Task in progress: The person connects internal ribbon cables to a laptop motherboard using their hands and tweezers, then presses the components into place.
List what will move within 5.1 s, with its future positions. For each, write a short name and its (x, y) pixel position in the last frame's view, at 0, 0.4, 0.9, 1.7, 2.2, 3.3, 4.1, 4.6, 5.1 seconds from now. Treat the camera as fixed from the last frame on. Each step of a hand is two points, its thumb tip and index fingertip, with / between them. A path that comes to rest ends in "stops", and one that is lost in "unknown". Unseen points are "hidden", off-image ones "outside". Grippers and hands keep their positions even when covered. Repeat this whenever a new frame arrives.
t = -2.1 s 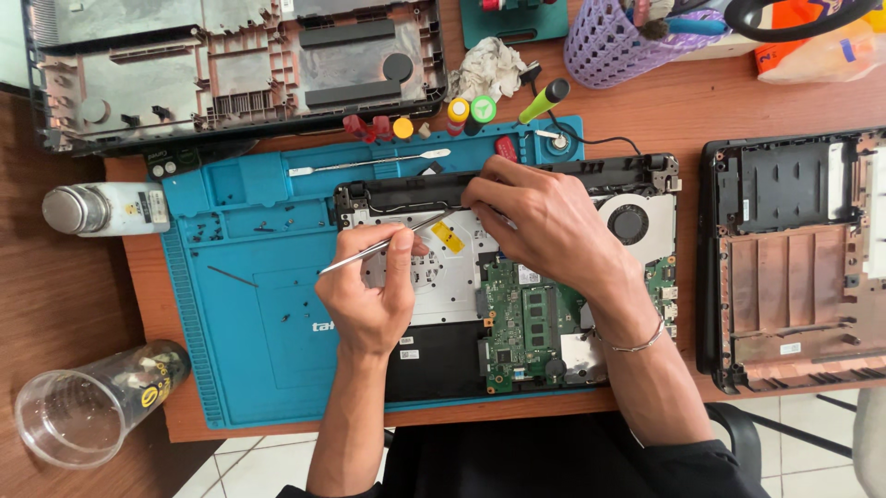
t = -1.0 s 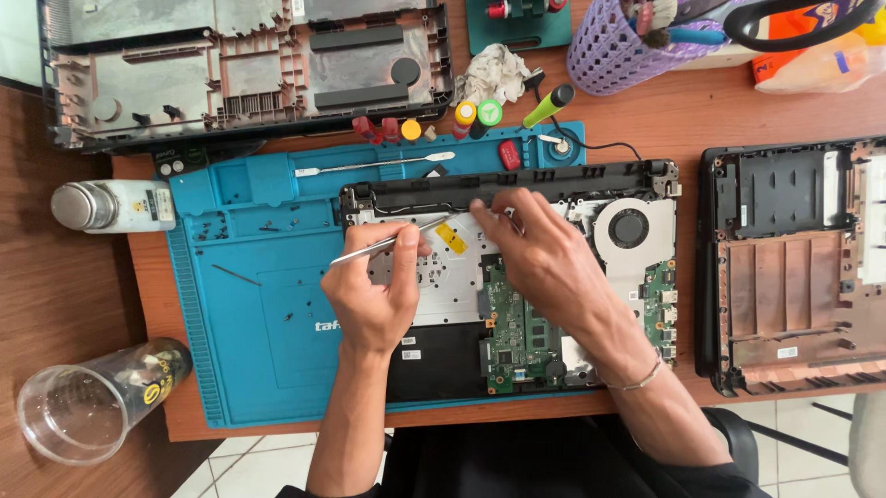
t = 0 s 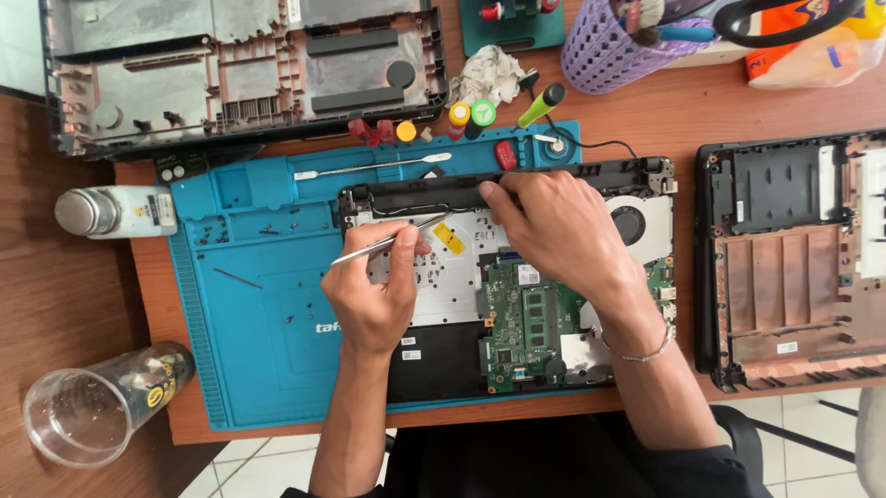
metal tweezers: (392, 241) (393, 239) (392, 240) (399, 242) (391, 233) (396, 242) (365, 243) (363, 245) (359, 248)
left hand: (411, 228)/(404, 229) (412, 230)/(405, 229) (411, 231)/(404, 231) (419, 235)/(410, 232) (407, 226)/(401, 225) (421, 233)/(410, 227) (382, 229)/(376, 230) (382, 231)/(374, 230) (375, 232)/(369, 234)
right hand: (489, 188)/(505, 215) (474, 195)/(490, 208) (474, 208)/(486, 205) (473, 208)/(480, 204) (482, 214)/(479, 206) (483, 210)/(485, 203) (469, 210)/(478, 209) stops

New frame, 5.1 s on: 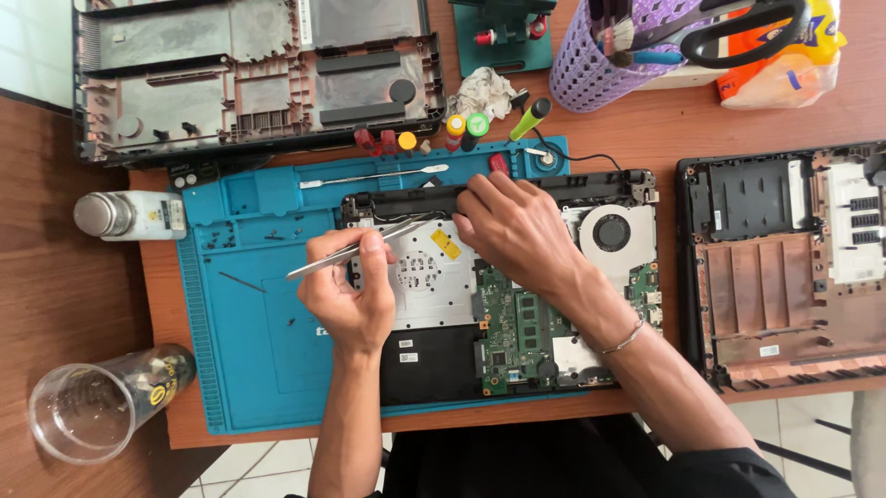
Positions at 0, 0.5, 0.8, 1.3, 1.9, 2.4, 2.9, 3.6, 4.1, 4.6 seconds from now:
metal tweezers: (359, 249) (360, 248) (361, 245) (372, 249) (451, 190) (493, 129) (493, 117) (503, 131) stops
thin black antenna cable: (439, 213) (442, 213) (443, 213) (439, 212) (466, 225) (493, 235) (496, 238) (468, 216) (446, 215) (449, 214)
left hand: (374, 234)/(368, 236) (376, 235)/(368, 235) (378, 232)/(370, 234) (389, 238)/(377, 234) (470, 189)/(463, 181) (511, 132)/(491, 141) (509, 126)/(487, 132) (456, 219)/(455, 209) (453, 250)/(453, 218) (457, 250)/(455, 221)
right hand: (459, 219)/(474, 216) (464, 216)/(471, 210) (465, 217)/(472, 213) (467, 215)/(473, 213) (488, 249)/(505, 236) (501, 248)/(512, 238) (503, 248)/(514, 242) (495, 237)/(504, 229) (489, 224)/(499, 219) (486, 219)/(497, 215)

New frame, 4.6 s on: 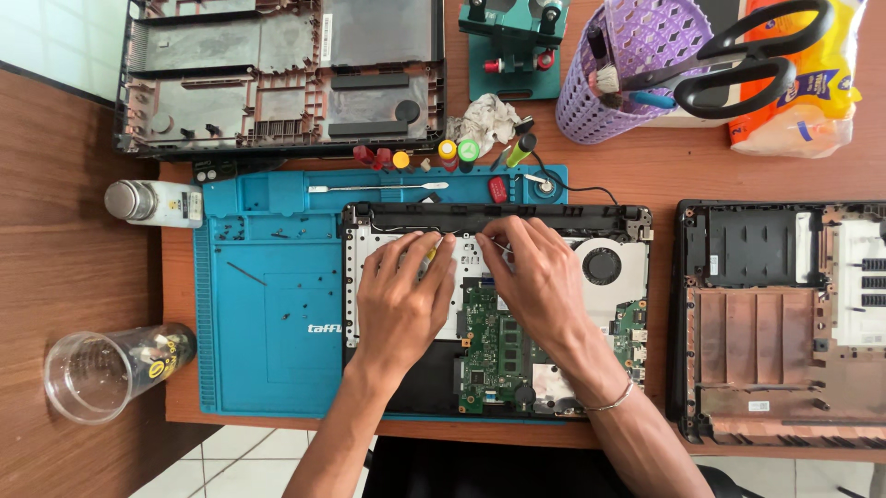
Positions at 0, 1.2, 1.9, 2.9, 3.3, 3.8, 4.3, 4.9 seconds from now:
left hand: (450, 266)/(450, 237) (467, 274)/(454, 239) (462, 258)/(450, 233) stops
right hand: (481, 239)/(492, 236) (465, 227)/(477, 224) (472, 242)/(474, 233) (474, 239)/(469, 225) (479, 238)/(472, 221) (474, 243)/(474, 231) (466, 234)/(471, 230) (479, 245)/(480, 233)

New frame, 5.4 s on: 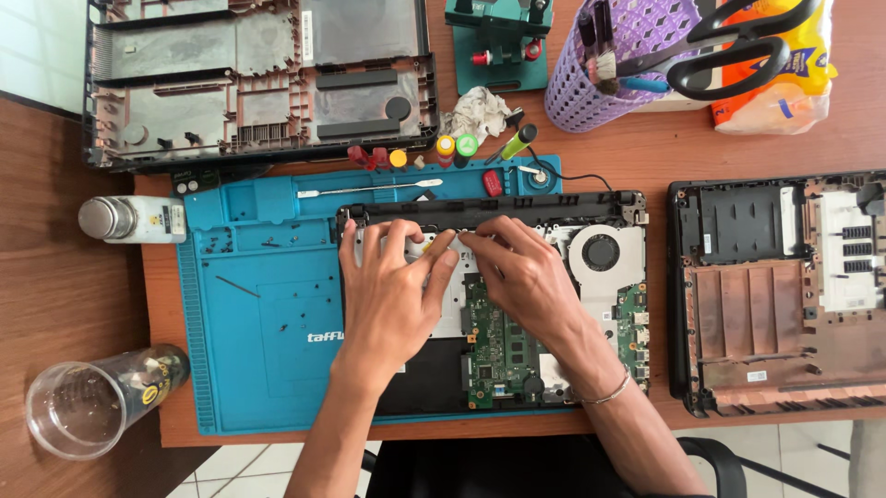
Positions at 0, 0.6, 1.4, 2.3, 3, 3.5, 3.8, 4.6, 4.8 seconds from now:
thin black antenna cable: (444, 230) (444, 229) (443, 230) (444, 228) (445, 229) (446, 230) (450, 233) (467, 251) (468, 250)
left hand: (453, 257)/(450, 235) (467, 268)/(449, 234) (477, 285)/(450, 229) (453, 279)/(446, 240) (459, 282)/(447, 235) (467, 283)/(446, 232) (464, 287)/(449, 235) (460, 289)/(468, 259) (472, 292)/(483, 263)
right hand: (480, 253)/(463, 235) (479, 249)/(478, 230) (476, 248)/(473, 233) (476, 249)/(467, 230) (484, 235)/(483, 225) (493, 239)/(494, 224) (511, 240)/(503, 228) (517, 297)/(517, 283) (517, 298)/(519, 286)

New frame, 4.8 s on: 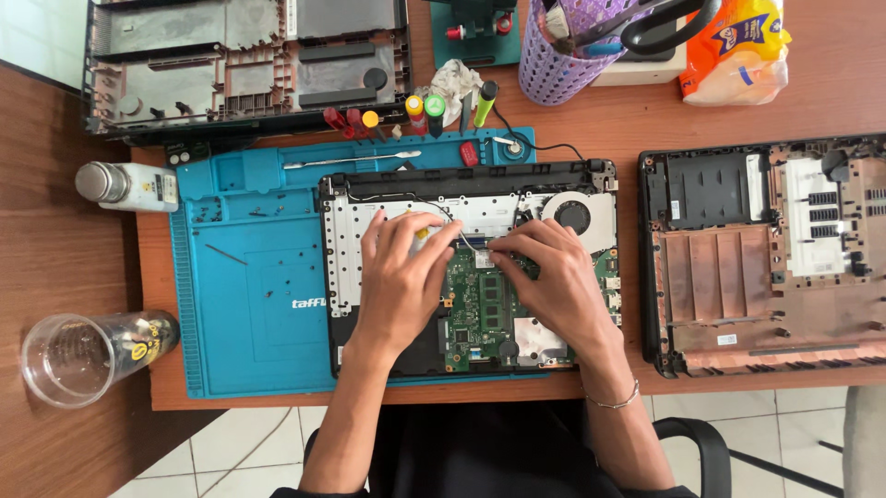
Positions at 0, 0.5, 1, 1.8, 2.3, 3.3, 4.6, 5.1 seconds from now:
left hand: (449, 254)/(458, 224) (466, 258)/(473, 235) (461, 263)/(457, 244) (467, 260)/(464, 254) (465, 258)/(464, 250) (466, 257)/(463, 251) (444, 265)/(468, 251) (453, 263)/(468, 252)

